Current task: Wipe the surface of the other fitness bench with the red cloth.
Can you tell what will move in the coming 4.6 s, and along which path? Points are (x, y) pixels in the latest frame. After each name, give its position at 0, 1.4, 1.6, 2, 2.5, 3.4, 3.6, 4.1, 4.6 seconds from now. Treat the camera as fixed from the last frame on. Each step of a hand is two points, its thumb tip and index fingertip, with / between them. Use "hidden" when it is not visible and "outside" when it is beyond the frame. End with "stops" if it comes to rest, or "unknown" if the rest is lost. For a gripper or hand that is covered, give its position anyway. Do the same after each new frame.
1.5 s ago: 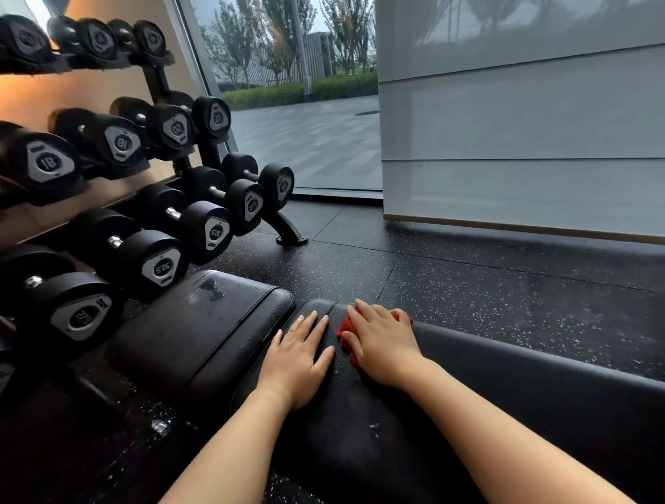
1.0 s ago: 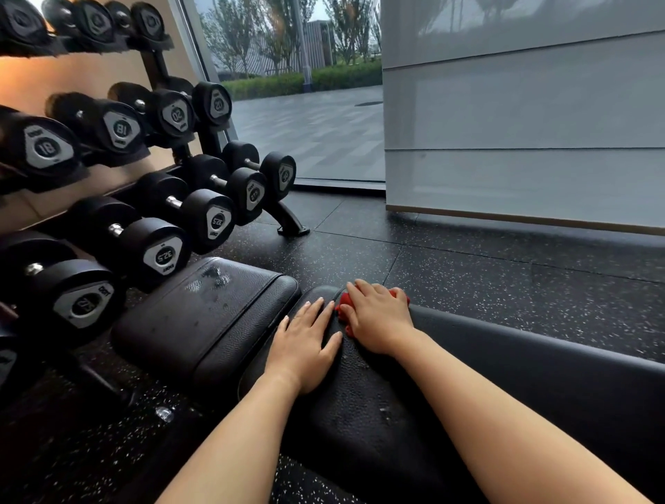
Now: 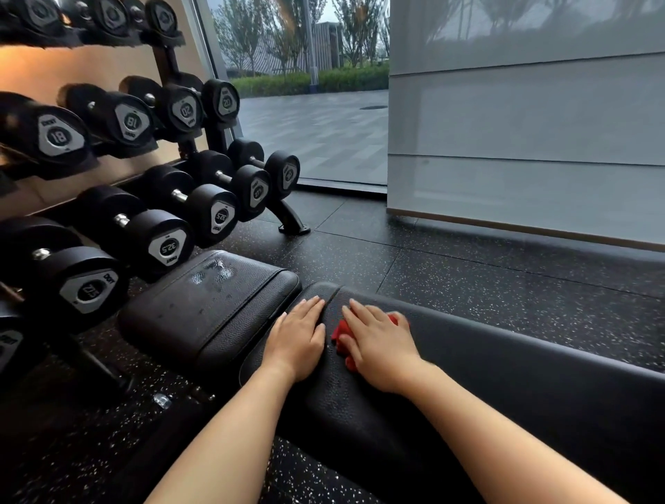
red cloth: (351, 337) (312, 294) (310, 286) (261, 339) (298, 311) (277, 356) (272, 366) (344, 348) (337, 355)
left hand: (323, 321)/(322, 293) (275, 294)/(279, 272) (278, 292)/(282, 269) (272, 296)/(279, 273) (270, 298)/(276, 275) (263, 300)/(273, 281) (271, 308)/(281, 288) (316, 328)/(323, 300) (316, 329)/(323, 301)
right hand: (338, 332)/(341, 304) (299, 287)/(311, 272) (301, 278)/(314, 276) (244, 331)/(279, 307) (289, 304)/(305, 290) (244, 360)/(273, 353) (257, 370)/(285, 360) (338, 332)/(361, 310) (331, 342)/(352, 315)

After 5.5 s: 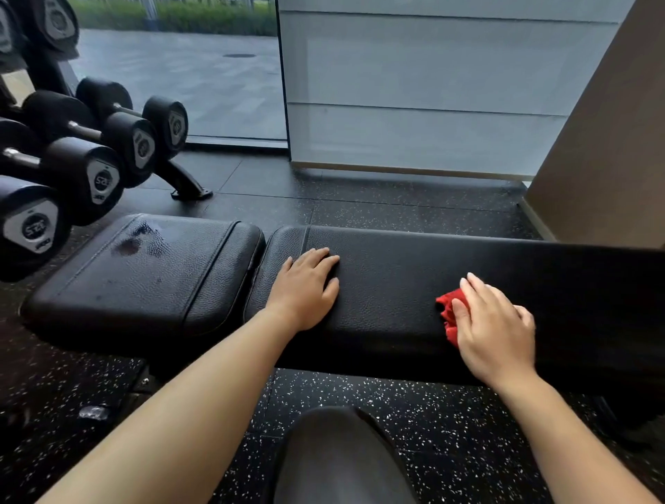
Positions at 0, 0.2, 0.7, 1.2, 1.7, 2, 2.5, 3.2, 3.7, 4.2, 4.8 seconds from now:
red cloth: (456, 313) (378, 327) (329, 278) (212, 248) (203, 239) (203, 232) (198, 231) (198, 240) (198, 256) (209, 235) (216, 239)
left hand: (336, 275)/(337, 249) (335, 276)/(337, 250) (270, 266)/(271, 243) (166, 270)/(156, 248) (169, 244)/(159, 225) (169, 245)/(160, 224) (168, 244)/(159, 223) (169, 244)/(159, 224) (170, 245)/(160, 225) (170, 247)/(161, 226) (179, 250)/(175, 228)
right hand: (456, 300)/(461, 282) (377, 317)/(382, 300) (318, 274)/(317, 254) (196, 230)/(199, 232) (187, 237)/(198, 214) (189, 229)/(196, 209) (183, 225)/(189, 207) (183, 233)/(188, 218) (179, 251)/(188, 234) (196, 227)/(204, 213) (206, 231)/(215, 213)

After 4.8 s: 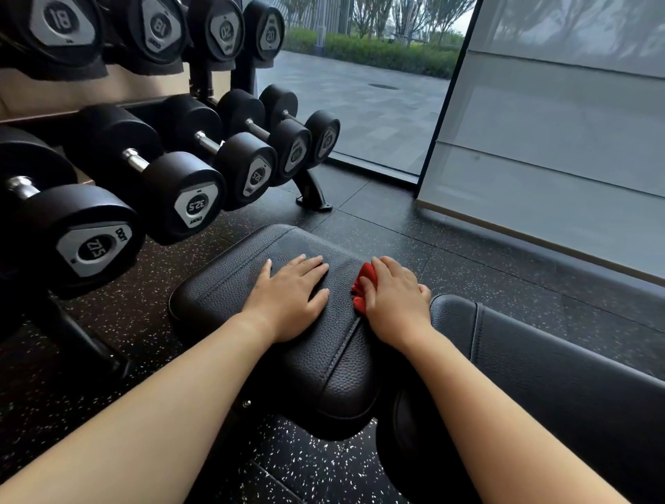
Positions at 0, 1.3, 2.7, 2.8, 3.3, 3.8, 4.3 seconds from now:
red cloth: (367, 285) (366, 291) (290, 243) (292, 245) (278, 243) (265, 229) (259, 229)
left hand: (329, 286)/(329, 258) (336, 290)/(337, 260) (268, 259)/(264, 231) (266, 259)/(262, 233) (243, 264)/(237, 237) (241, 263)/(235, 235) (210, 261)/(207, 247)
right hand: (362, 274)/(373, 254) (358, 281)/(362, 260) (280, 235)/(290, 216) (284, 243)/(296, 219) (268, 238)/(272, 219) (256, 222)/(263, 216) (249, 223)/(258, 218)

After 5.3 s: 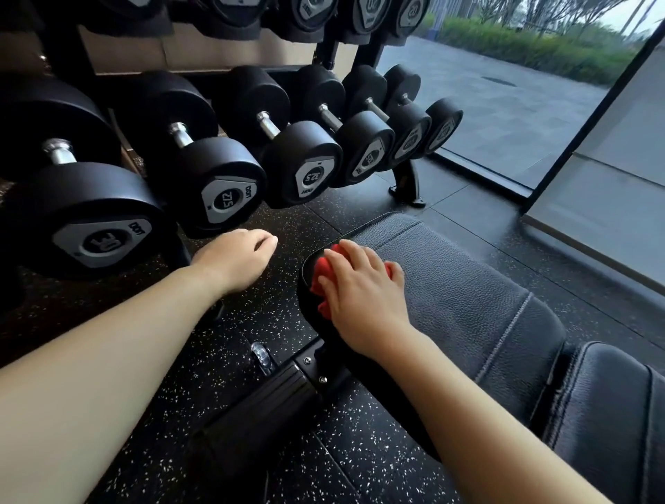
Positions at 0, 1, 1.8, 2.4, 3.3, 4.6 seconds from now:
red cloth: (328, 275) (432, 353) (456, 390) (504, 348) (441, 245) outside
left hand: (274, 235)/(274, 238) (363, 229)/(359, 222) (408, 224)/(398, 215) (413, 247)/(400, 235) (387, 240)/(376, 228) (477, 34)/(422, 87)
right hand: (321, 272)/(325, 246) (427, 351)/(418, 303) (450, 399)/(454, 358) (491, 345)/(498, 306) (432, 241)/(434, 232) outside/(579, 206)

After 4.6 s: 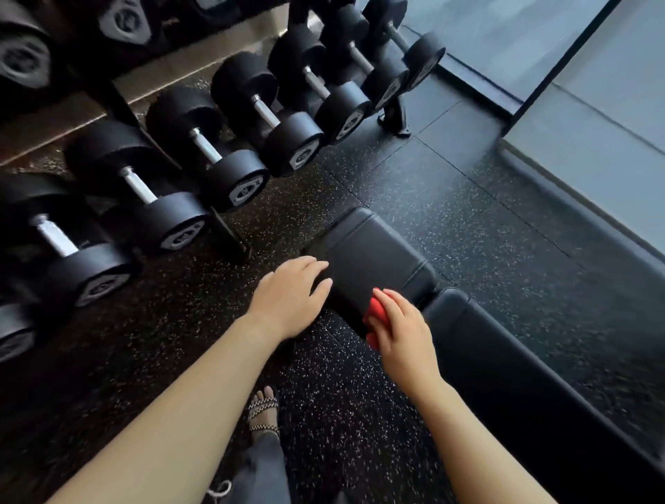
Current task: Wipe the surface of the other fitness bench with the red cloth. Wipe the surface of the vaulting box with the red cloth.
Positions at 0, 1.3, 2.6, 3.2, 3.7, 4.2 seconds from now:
red cloth: (378, 317) outside hidden hidden hidden hidden

